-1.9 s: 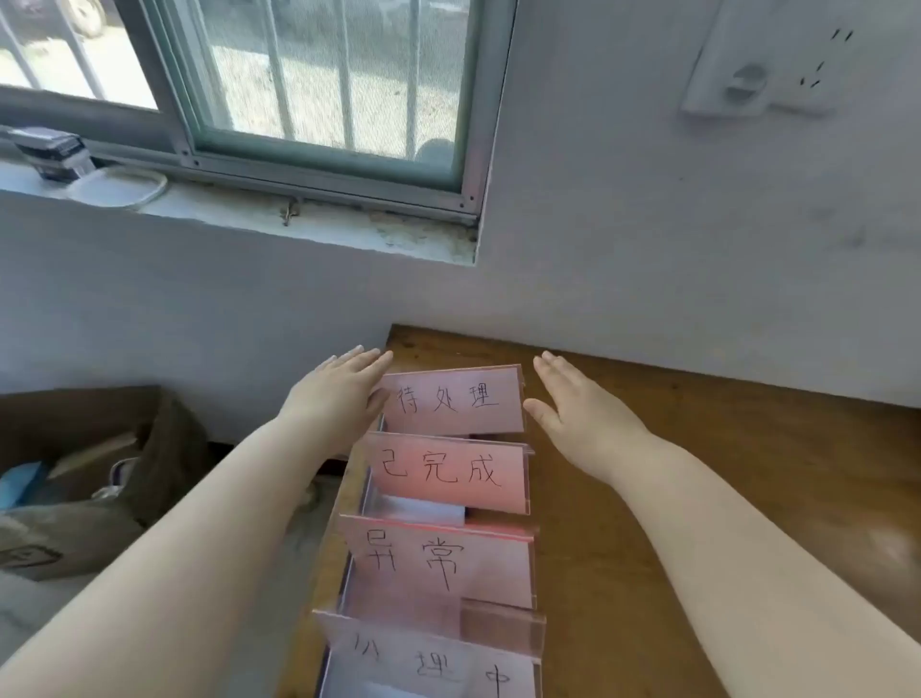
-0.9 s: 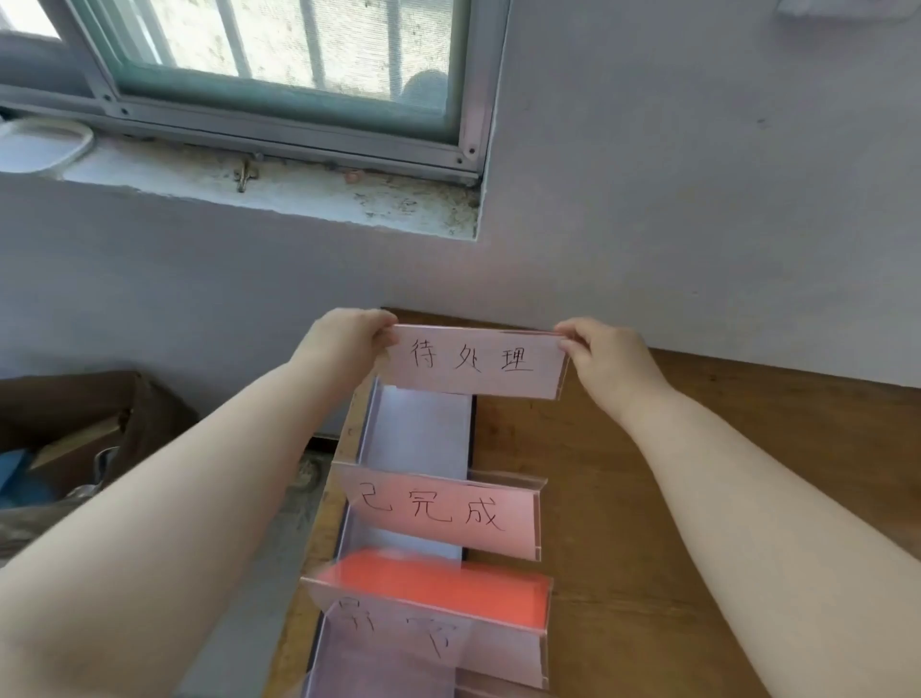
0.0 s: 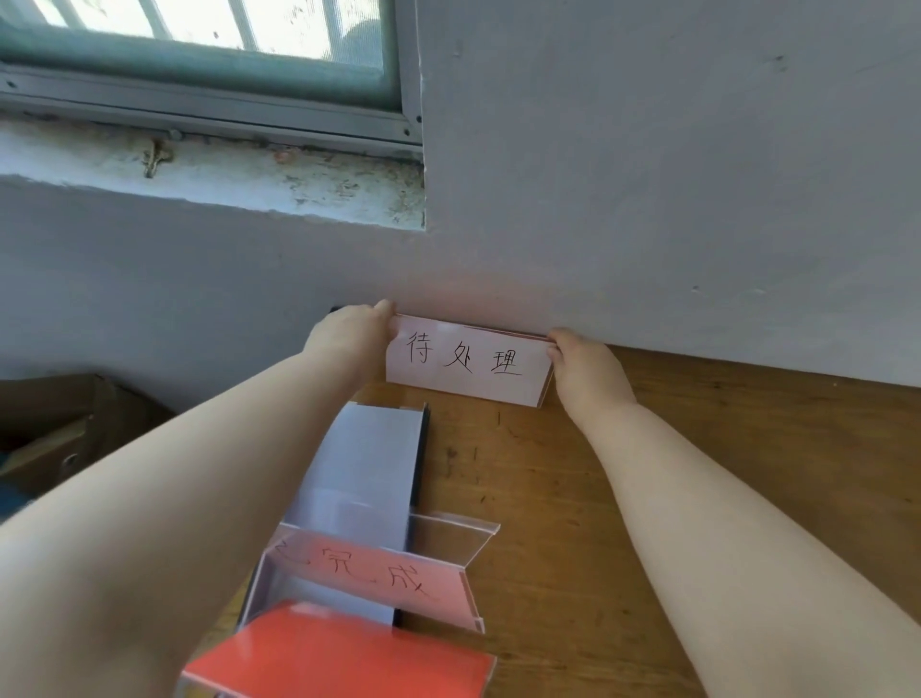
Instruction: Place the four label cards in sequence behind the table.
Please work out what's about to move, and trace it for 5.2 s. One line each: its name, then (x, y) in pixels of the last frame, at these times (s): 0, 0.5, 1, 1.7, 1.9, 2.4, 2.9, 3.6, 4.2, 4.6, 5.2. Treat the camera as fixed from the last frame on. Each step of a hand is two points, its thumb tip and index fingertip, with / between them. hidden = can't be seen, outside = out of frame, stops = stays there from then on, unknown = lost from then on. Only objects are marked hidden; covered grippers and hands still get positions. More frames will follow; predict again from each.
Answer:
label card 已完成: (374, 576) (374, 576) (374, 576) (364, 561) (367, 561) (567, 534) (679, 519) (661, 389) (651, 383) (640, 381) (658, 386)
left hand: (379, 323)/(381, 305) (358, 354)/(360, 326) (268, 465)/(308, 413) (244, 522)/(273, 481) (236, 524)/(270, 505) (430, 482)/(454, 449) (575, 483)/(581, 469) (586, 349)/(594, 342) (527, 344)/(520, 322) (517, 339)/(519, 323) (582, 382)/(579, 326)
right hand: (556, 345)/(552, 330) (521, 363)/(519, 317) (453, 497)/(451, 424) (455, 569)/(452, 525) (470, 560)/(460, 523) (742, 541)/(710, 500) (830, 518)/(798, 502) (782, 377)/(754, 369) (773, 371)/(744, 353) (761, 370)/(733, 351) (770, 403)/(762, 350)

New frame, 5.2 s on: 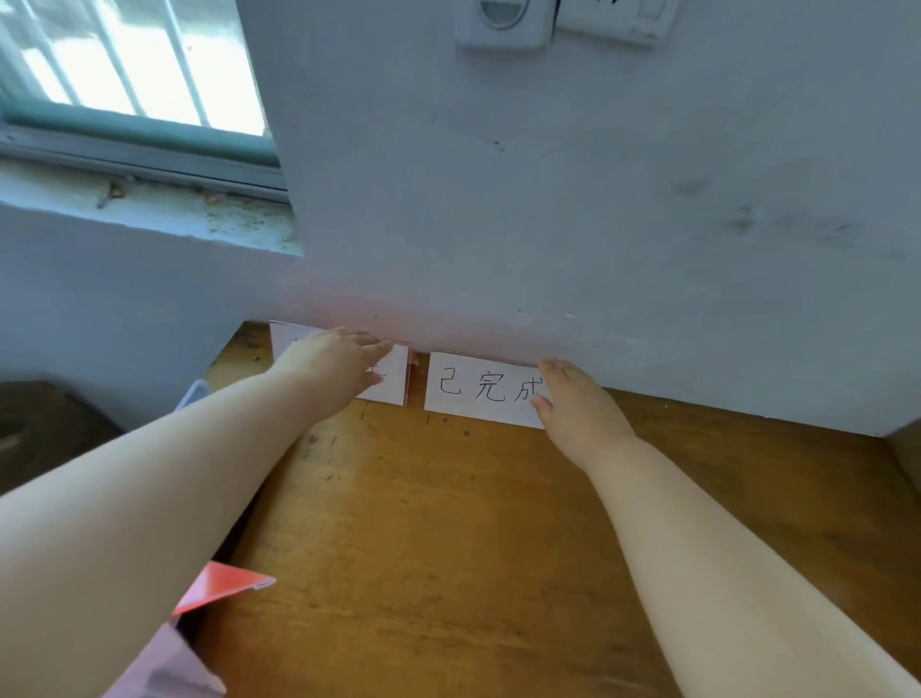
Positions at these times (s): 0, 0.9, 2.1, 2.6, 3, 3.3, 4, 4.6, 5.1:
label card 异常: (213, 587) (213, 587) (406, 565) (581, 622) (595, 653) (624, 635) (650, 419) stops
left hand: (384, 364)/(393, 324) (6, 550)/(64, 483) (276, 517)/(306, 493) (483, 592)/(503, 565) (479, 609)/(505, 578) (514, 582)/(541, 552) (597, 366)/(595, 369) (594, 373)/(591, 353) (545, 598)/(548, 526)
right hand: (536, 390)/(542, 352) (60, 578)/(110, 507) (494, 613)/(483, 573) (754, 684)/(724, 639) outside/(740, 669) (785, 673)/(758, 629) (747, 402)/(732, 400) (748, 416)/(735, 387) (686, 638)/(689, 557)

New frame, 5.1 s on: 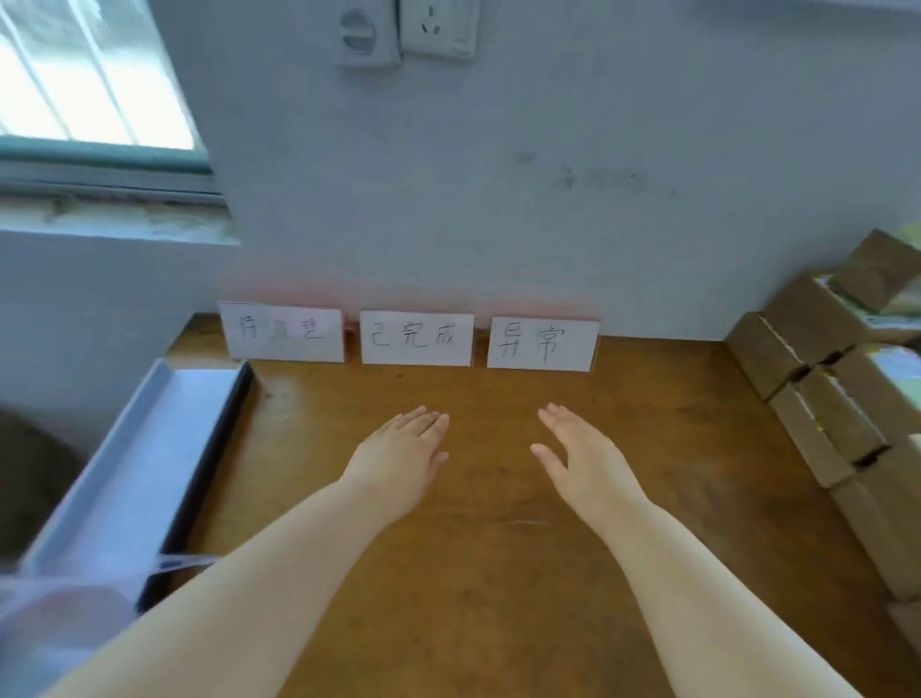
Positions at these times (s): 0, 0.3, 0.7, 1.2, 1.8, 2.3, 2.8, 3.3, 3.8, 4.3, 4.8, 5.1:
label card 处理中: (72, 619) (72, 619) (72, 619) (72, 619) (104, 610) (150, 598) (418, 653) (599, 660) (589, 578) (664, 442) (665, 351) (659, 354)
left hand: (446, 439)/(448, 398) (366, 541)/(371, 476) (249, 662)/(255, 585) outside outside (2, 565)/(45, 540) (296, 640)/(323, 606) (513, 657)/(534, 620) (516, 550)/(532, 527) (641, 394)/(635, 389) (625, 316)/(638, 325) (625, 315)/(639, 324)
right hand: (536, 439)/(540, 397) (412, 561)/(437, 492) (331, 678)/(353, 568) outside/(147, 579) (97, 585)/(119, 541) (171, 571)/(184, 540) (538, 669)/(518, 617) (773, 694)/(737, 638) (720, 583)/(694, 544) (763, 425)/(751, 422) (750, 315)/(735, 318) (746, 324)/(730, 328)

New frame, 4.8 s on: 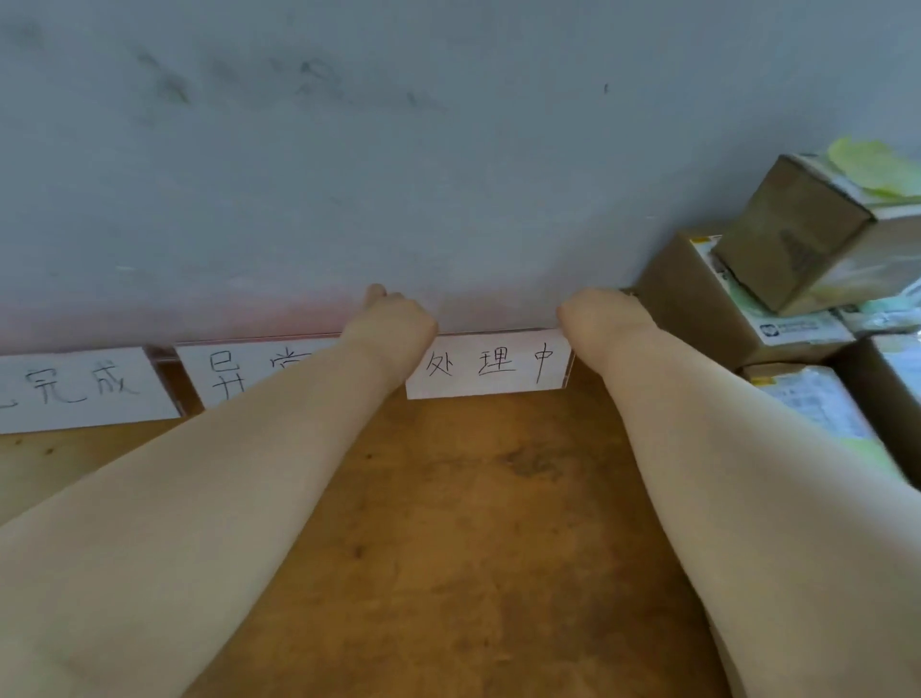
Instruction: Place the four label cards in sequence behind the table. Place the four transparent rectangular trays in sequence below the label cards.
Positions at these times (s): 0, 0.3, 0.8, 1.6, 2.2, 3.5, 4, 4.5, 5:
left hand: (388, 330)/(413, 343) (400, 324)/(424, 337) (426, 399)/(445, 352) outside unknown
right hand: (591, 314)/(578, 313) (593, 321)/(579, 324) (477, 405)/(483, 347) outside unknown

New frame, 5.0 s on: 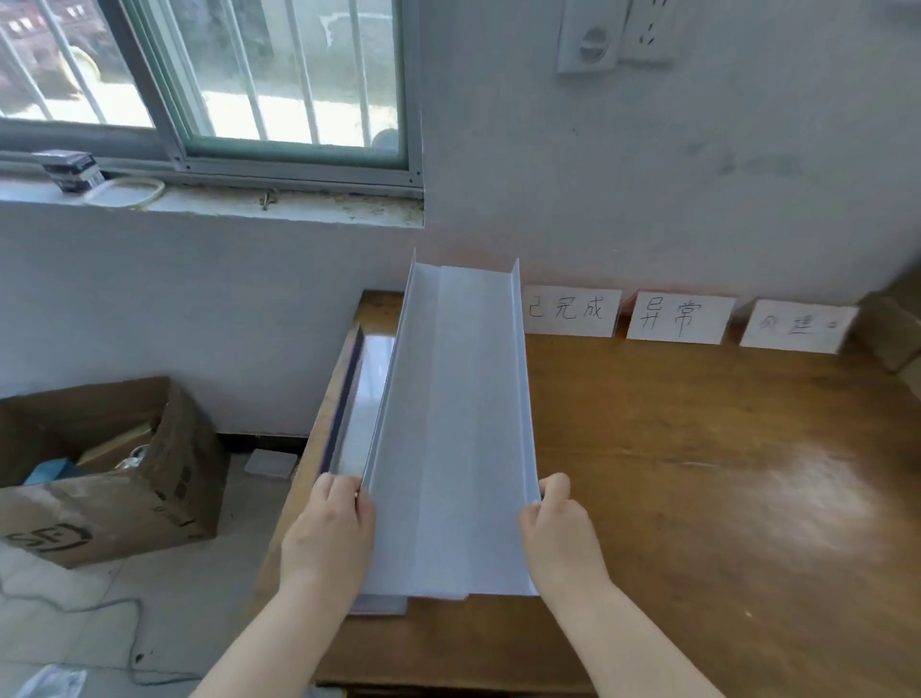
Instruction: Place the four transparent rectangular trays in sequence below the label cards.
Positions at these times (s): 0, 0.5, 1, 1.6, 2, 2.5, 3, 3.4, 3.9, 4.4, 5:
whitish plastic tray half: (424, 432) (694, 496) (823, 564) (766, 494) (765, 485) (827, 496) (865, 491) (874, 482) (870, 478) (866, 479) (857, 481)
whitish plastic tray half: (484, 432) (751, 504) (879, 573) (820, 517) (810, 512) (866, 511) (910, 506) outside outside outside (916, 490)
left hand: (360, 487)/(359, 493) (612, 525)/(613, 534) (740, 593)/(747, 608) (741, 566)/(717, 539) (806, 570)/(786, 514) (877, 593)/(860, 532) outside/(901, 525) outside/(912, 512) outside/(914, 508) stops
right hand: (539, 495)/(538, 493) (845, 593)/(847, 593) outside outside (846, 559)/(838, 516) (909, 553)/(899, 513) outside outside outside outside outside

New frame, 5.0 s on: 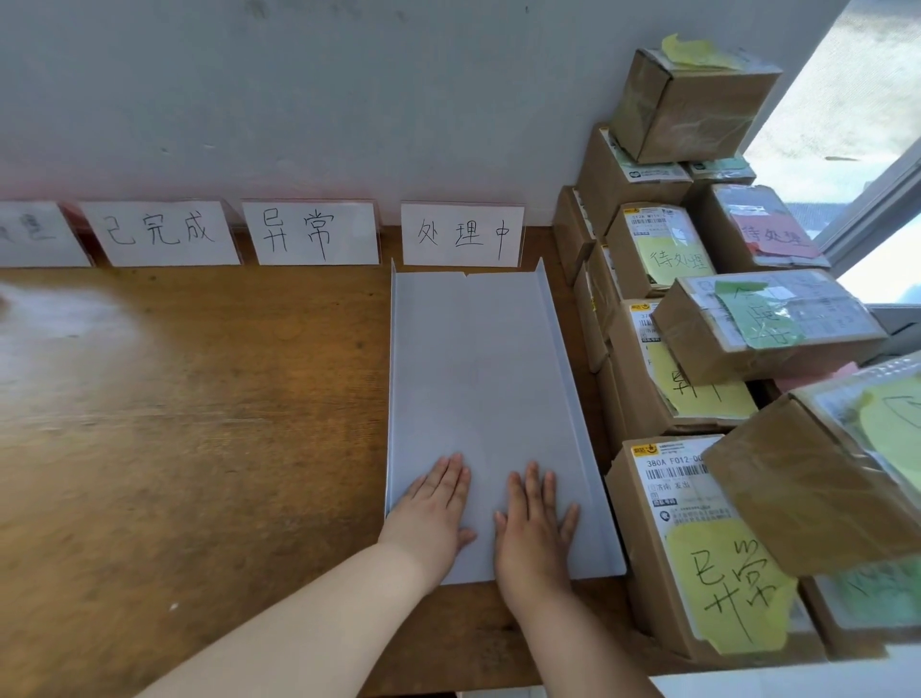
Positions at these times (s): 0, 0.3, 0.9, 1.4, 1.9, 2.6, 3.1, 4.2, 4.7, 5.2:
whitish plastic tray half: (525, 423) (525, 422) (550, 400) stops
clear plastic tray half: outside outside outside outside outside outside outside outside outside (61, 516)
clear plastic tray half: outside outside outside outside outside outside outside outside outside (196, 496)
left hand: (475, 517)/(467, 453) (474, 511)/(470, 453) (253, 499)/(254, 434) outside outside outside outside outside outside outside
right hand: (502, 502)/(518, 459) (498, 496)/(510, 450) (273, 488)/(303, 423) outside outside outside outside outside outside (191, 565)/(205, 573)

